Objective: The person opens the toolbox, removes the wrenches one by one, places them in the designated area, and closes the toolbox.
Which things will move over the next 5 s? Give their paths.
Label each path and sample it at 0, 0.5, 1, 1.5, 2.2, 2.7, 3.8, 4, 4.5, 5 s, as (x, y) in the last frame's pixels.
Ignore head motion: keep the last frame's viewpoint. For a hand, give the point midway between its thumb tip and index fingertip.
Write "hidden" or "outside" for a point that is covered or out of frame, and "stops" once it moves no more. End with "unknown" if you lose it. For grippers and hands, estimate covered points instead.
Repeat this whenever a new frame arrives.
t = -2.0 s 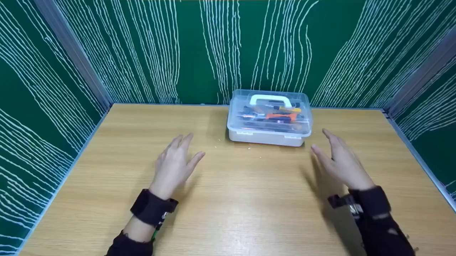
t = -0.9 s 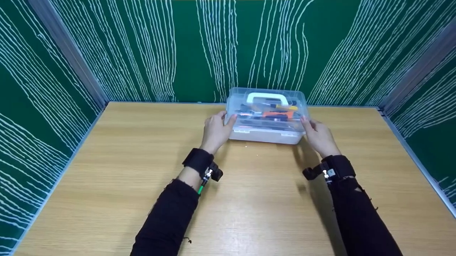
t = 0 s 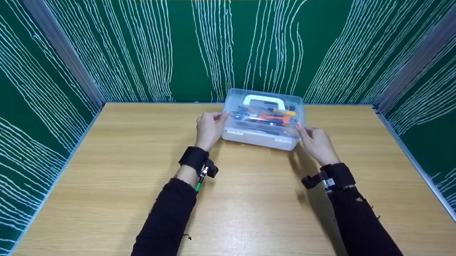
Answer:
clear and white plastic toolbox: (263, 119) (261, 126) (261, 135) (262, 135) (262, 138) (260, 145) (249, 160) (248, 164) (248, 168) (247, 172)
left hand: (237, 113) (233, 114) (230, 116) (230, 117) (229, 117) (228, 116) (230, 120) (232, 123) (232, 126) (234, 128)
right hand: (307, 124) (302, 138) (297, 155) (319, 129) (314, 132) (313, 146) (292, 182) (292, 190) (291, 193) (292, 200)

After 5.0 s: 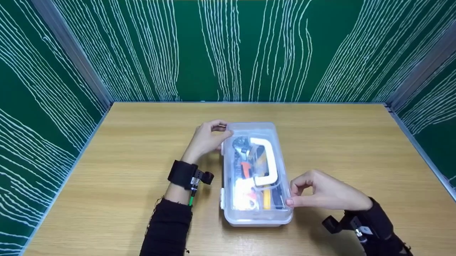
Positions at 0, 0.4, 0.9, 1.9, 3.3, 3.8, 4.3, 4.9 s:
left hand: (241, 128) (240, 128) (241, 127) (275, 182) (277, 201) stops
right hand: (300, 202) (300, 200) (298, 169) (290, 167) (288, 167) (289, 167) (292, 166) (294, 163)

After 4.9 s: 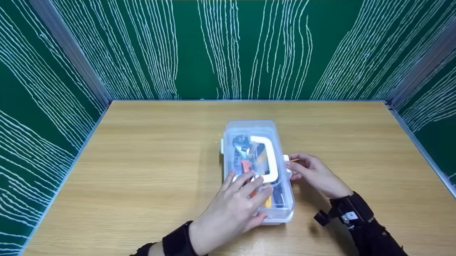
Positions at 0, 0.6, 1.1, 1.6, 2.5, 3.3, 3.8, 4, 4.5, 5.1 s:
left hand: (279, 200) (279, 200) (279, 200) (278, 199) (280, 200) (281, 200) (277, 192) (260, 169) (243, 161) (249, 162)
right hand: (294, 161) (299, 159) (302, 157) (306, 160) (298, 169) (293, 172) (295, 167) (296, 164) (296, 167) (296, 170)

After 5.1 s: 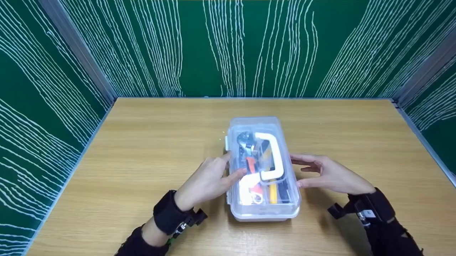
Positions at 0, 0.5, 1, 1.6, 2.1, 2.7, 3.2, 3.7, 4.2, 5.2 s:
clear and white plastic toolbox: (261, 168) (266, 168) (270, 166) (271, 165) (271, 164) stops
left hand: (252, 159) (255, 158) (260, 157) (257, 155) (266, 162) (303, 207) (303, 198) (304, 197) (304, 196) (296, 195)
right hand: (300, 168) (304, 166) (309, 163) (310, 157) (311, 152) (311, 152) (310, 152) (309, 151) (303, 154) (303, 155)

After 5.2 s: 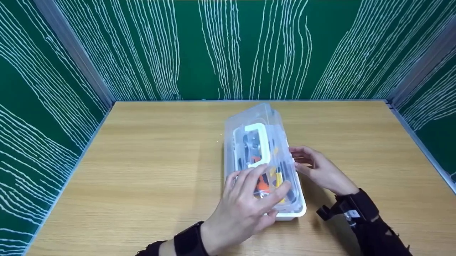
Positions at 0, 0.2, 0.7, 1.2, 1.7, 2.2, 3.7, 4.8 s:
clear and white plastic toolbox: (264, 164) (263, 164) (263, 163) (262, 164) (261, 163) (260, 163) (257, 164) (248, 164)
left hand: (291, 195) (291, 195) (288, 196) (284, 196) (281, 194) (273, 194) (245, 186) (215, 179)

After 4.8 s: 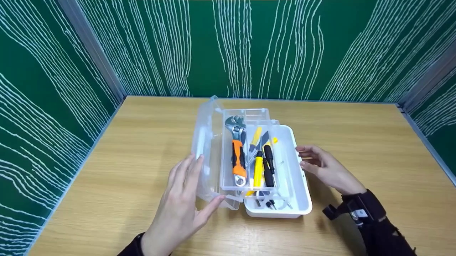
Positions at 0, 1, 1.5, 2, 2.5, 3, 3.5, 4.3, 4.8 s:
clear and white plastic toolbox: (255, 161) (250, 154) stops
left hand: (223, 173) (206, 168) (205, 170) (206, 173) (206, 177) (208, 179) (207, 179) (200, 173) (192, 164)
right hand: (307, 155) (307, 146) (307, 143) (307, 142) (307, 143) (306, 143) (307, 142) (308, 140) (308, 138)

